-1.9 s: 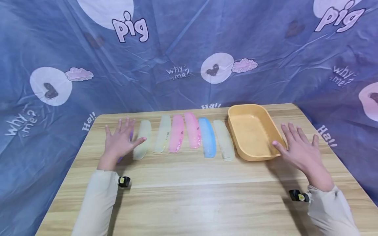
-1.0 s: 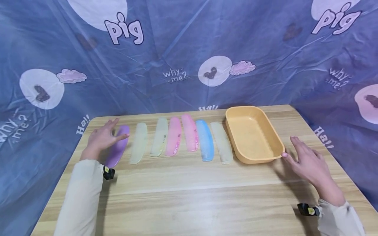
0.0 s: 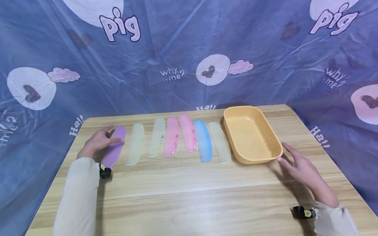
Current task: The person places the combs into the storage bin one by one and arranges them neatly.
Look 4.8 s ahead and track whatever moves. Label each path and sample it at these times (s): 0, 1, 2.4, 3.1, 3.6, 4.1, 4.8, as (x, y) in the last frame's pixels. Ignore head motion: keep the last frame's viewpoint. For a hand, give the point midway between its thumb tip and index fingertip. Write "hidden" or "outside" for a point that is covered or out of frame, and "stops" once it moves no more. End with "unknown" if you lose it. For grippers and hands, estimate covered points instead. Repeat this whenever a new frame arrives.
purple comb: (114, 147) (115, 146) (113, 150) (116, 148) (125, 142) (137, 137) (154, 134)
left hand: (118, 132) (120, 136) (114, 134) (110, 131) (117, 124) (127, 120) (144, 117)

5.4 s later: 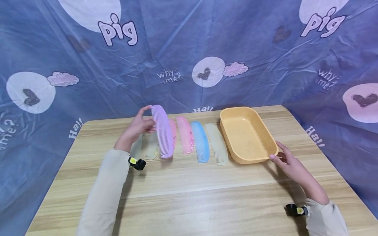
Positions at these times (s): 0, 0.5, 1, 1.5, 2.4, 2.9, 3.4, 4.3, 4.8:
purple comb: (164, 131) (176, 128) (186, 126) (197, 123) (213, 125) (223, 124) (234, 127) (237, 131) (236, 131)
left hand: (155, 115) (168, 111) (178, 109) (188, 107) (205, 108) (215, 107) (225, 111) (231, 115) (232, 116)

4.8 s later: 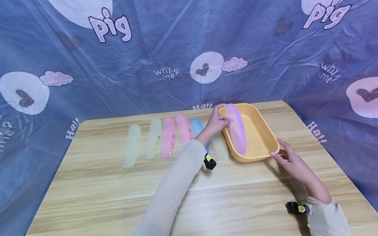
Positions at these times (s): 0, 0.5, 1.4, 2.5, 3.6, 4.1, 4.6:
purple comb: (237, 128) (236, 129) (233, 134) (236, 137) stops
left hand: (232, 113) (233, 113) (229, 117) (225, 113) (206, 111) (189, 111) (172, 114)

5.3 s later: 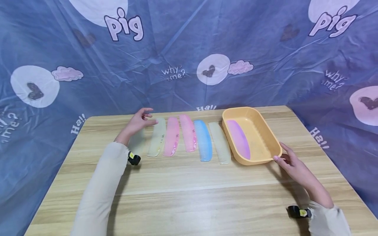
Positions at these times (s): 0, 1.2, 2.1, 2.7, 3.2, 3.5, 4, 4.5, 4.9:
left hand: (157, 115) (137, 121) (138, 123) (139, 126) (139, 127) (139, 128) (136, 127) stops

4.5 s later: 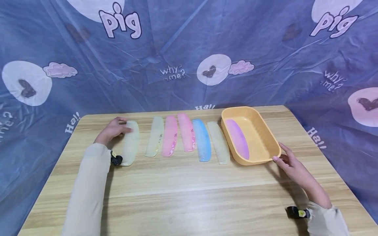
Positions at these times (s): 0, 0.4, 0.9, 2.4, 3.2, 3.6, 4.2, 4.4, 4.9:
plain pale green comb: (131, 143) (130, 145) (132, 143) (134, 133) (147, 132) (156, 133) (169, 133) (173, 133) (184, 133)
left hand: (131, 125) (131, 125) (131, 124) (126, 114) (141, 110) (151, 111) (165, 111) (170, 111) (179, 110)

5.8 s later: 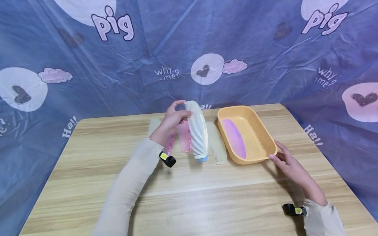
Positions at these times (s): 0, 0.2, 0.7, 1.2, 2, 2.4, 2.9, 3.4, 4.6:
plain pale green comb: (198, 129) (204, 129) (212, 129) (223, 127) (239, 127) (246, 130) stops
left hand: (192, 107) (197, 107) (205, 107) (216, 106) (230, 108) (236, 110) (238, 111) (241, 113) (242, 114)

